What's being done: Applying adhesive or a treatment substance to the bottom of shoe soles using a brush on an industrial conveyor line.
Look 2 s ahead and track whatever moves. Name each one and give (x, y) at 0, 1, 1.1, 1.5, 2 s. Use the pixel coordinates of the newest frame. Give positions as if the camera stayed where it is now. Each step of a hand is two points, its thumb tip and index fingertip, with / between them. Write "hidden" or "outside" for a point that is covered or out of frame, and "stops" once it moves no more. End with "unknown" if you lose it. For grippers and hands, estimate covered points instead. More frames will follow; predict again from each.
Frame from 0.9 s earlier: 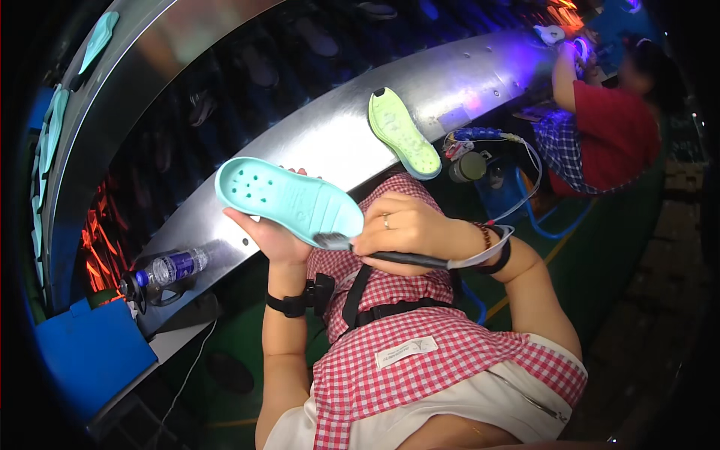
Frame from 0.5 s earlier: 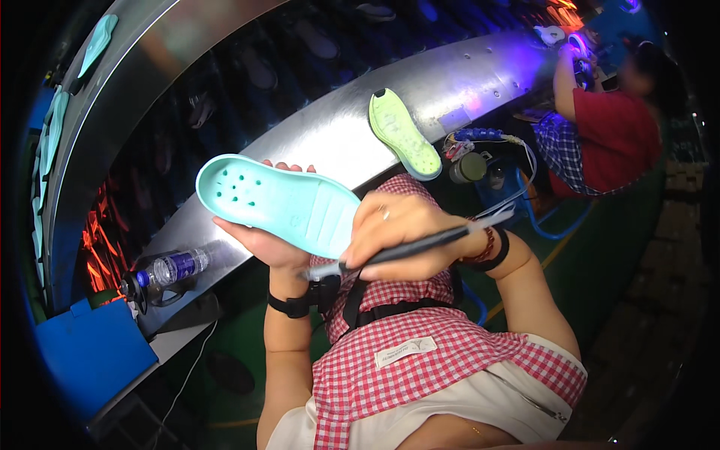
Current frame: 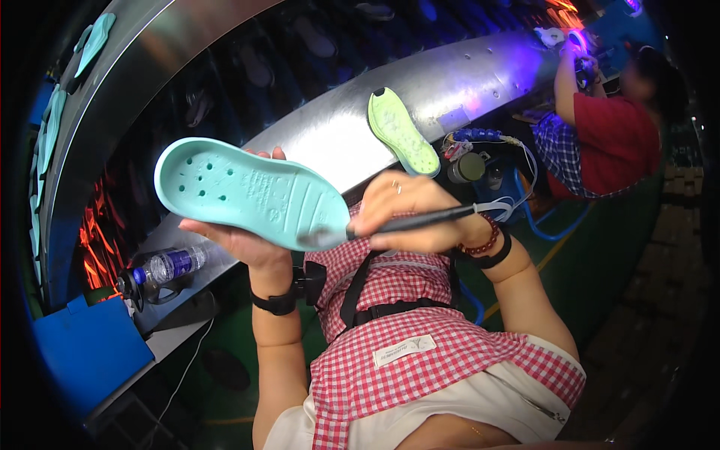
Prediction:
turquoise shoe sole: (253, 193) (262, 135) (269, 131) (269, 125) (349, 176)
black-handled glue brush with tube: (396, 224) (372, 194) (369, 219) (375, 224) (402, 219)
left hand: (178, 235)/(214, 151) (223, 185)/(258, 135) (220, 183)/(261, 136) (215, 172)/(262, 132) (295, 177)/(323, 169)
right hand: (378, 243)/(365, 230) (354, 210)/(342, 188) (352, 240)/(337, 225) (356, 239)/(349, 228) (392, 236)/(372, 233)

